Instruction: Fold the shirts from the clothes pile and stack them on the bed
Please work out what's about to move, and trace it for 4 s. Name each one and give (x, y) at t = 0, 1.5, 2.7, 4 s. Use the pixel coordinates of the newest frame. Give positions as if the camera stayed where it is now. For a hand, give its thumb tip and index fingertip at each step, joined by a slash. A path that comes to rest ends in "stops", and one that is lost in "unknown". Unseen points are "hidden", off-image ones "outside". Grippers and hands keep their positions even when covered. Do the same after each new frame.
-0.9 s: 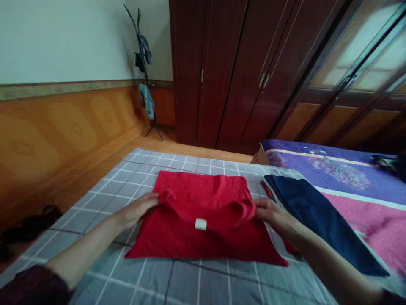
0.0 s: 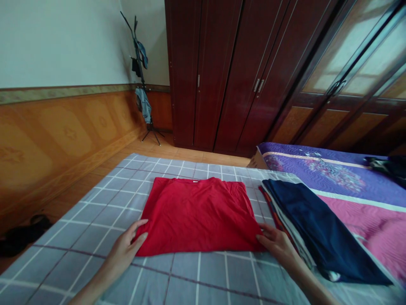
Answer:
red T-shirt: (200, 215) (199, 224) (200, 227) (212, 223)
left hand: (147, 229)/(146, 220) (154, 182)/(152, 183) (168, 198)/(171, 191) (236, 217)/(237, 204)
right hand: (255, 234)/(249, 228) (246, 192)/(247, 190) (234, 205)/(234, 208) (264, 252)/(266, 261)

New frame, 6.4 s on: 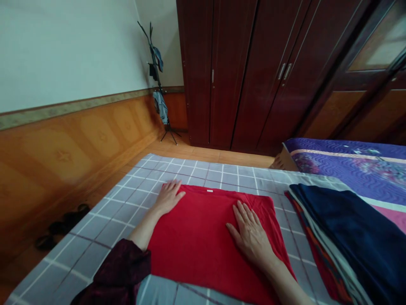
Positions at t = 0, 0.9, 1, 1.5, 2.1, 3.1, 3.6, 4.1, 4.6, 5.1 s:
left hand: (183, 193)/(183, 183) (186, 199)/(189, 190) (184, 203)/(187, 190) (174, 223)/(173, 203) (127, 239)/(130, 238) (202, 271)/(208, 249) (178, 273)/(172, 238) (198, 245)/(200, 218) (206, 246)/(206, 215) (208, 274)/(210, 227)
right hand: (228, 224)/(233, 206) (228, 225)/(233, 207) (228, 225)/(234, 207) (229, 225)/(233, 207) (229, 225)/(233, 207) (230, 223)/(232, 208) (233, 222)/(232, 209) (234, 222)/(232, 209) (231, 225)/(231, 210) (209, 268)/(215, 233)

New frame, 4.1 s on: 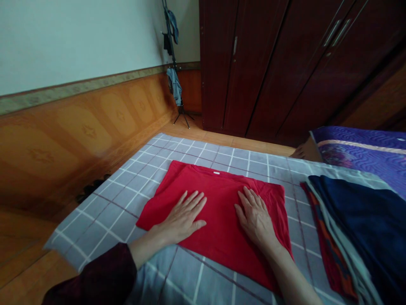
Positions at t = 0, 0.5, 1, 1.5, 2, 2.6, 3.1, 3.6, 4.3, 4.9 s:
red T-shirt: (214, 213) (214, 213) (214, 213) (214, 213) (214, 213) (214, 213) (214, 213) (214, 214) (201, 207) (190, 201)
left hand: (200, 219)/(204, 196) (207, 221)/(210, 194) (207, 244)/(214, 206) (207, 245)/(215, 209) (207, 242)/(215, 206) (202, 190)/(200, 174) (194, 194)/(195, 178) (160, 177)/(163, 171) (155, 174)/(158, 169) (159, 177)/(164, 174)
right hand: (239, 204)/(239, 192) (235, 207)/(237, 193) (208, 239)/(217, 211) (225, 241)/(233, 216) (250, 210)/(264, 198) (245, 193)/(257, 183) (266, 246)/(279, 230) (275, 236)/(287, 251) unknown

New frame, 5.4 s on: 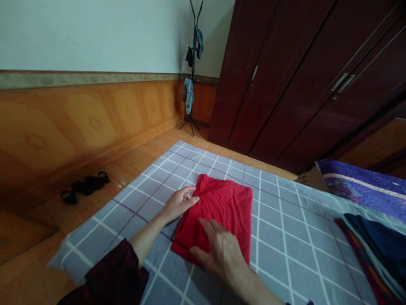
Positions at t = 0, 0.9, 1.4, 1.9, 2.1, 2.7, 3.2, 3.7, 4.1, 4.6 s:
red T-shirt: (217, 219) (218, 222) (217, 224) (219, 236) (218, 235) (219, 229) stops
left hand: (198, 199)/(198, 190) (196, 210)/(199, 201) (197, 214)/(197, 198) (200, 193)/(199, 191) (206, 189)/(203, 189) (200, 184)/(200, 185) (199, 184)/(199, 185) (197, 183)/(198, 184) (236, 222)/(242, 212) (232, 215)/(234, 196)
right hand: (196, 246)/(199, 222) (236, 276)/(223, 274) unknown

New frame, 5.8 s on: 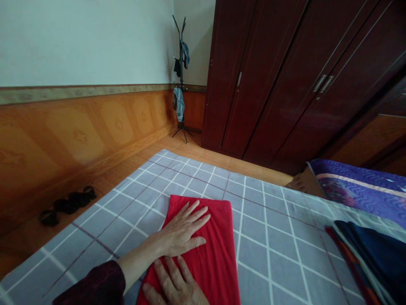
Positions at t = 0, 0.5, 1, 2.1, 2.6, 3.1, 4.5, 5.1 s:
red T-shirt: (195, 250) (195, 250) (195, 250) (195, 250) (195, 250) (195, 250) (224, 278) outside
right hand: (150, 301)/(143, 283) (149, 297)/(142, 283) (196, 287)/(193, 241) (215, 259)/(210, 233) (213, 285)/(211, 249) (214, 288)/(210, 251) outside unknown

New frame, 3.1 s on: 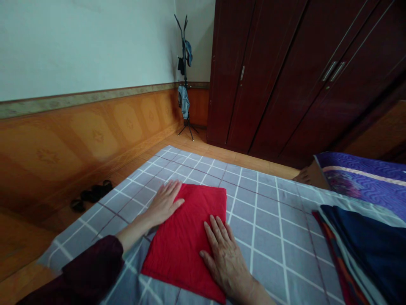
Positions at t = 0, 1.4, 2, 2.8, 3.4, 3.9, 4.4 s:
red T-shirt: (192, 234) (212, 240) outside outside outside outside outside
right hand: (206, 250)/(204, 223) outside unknown

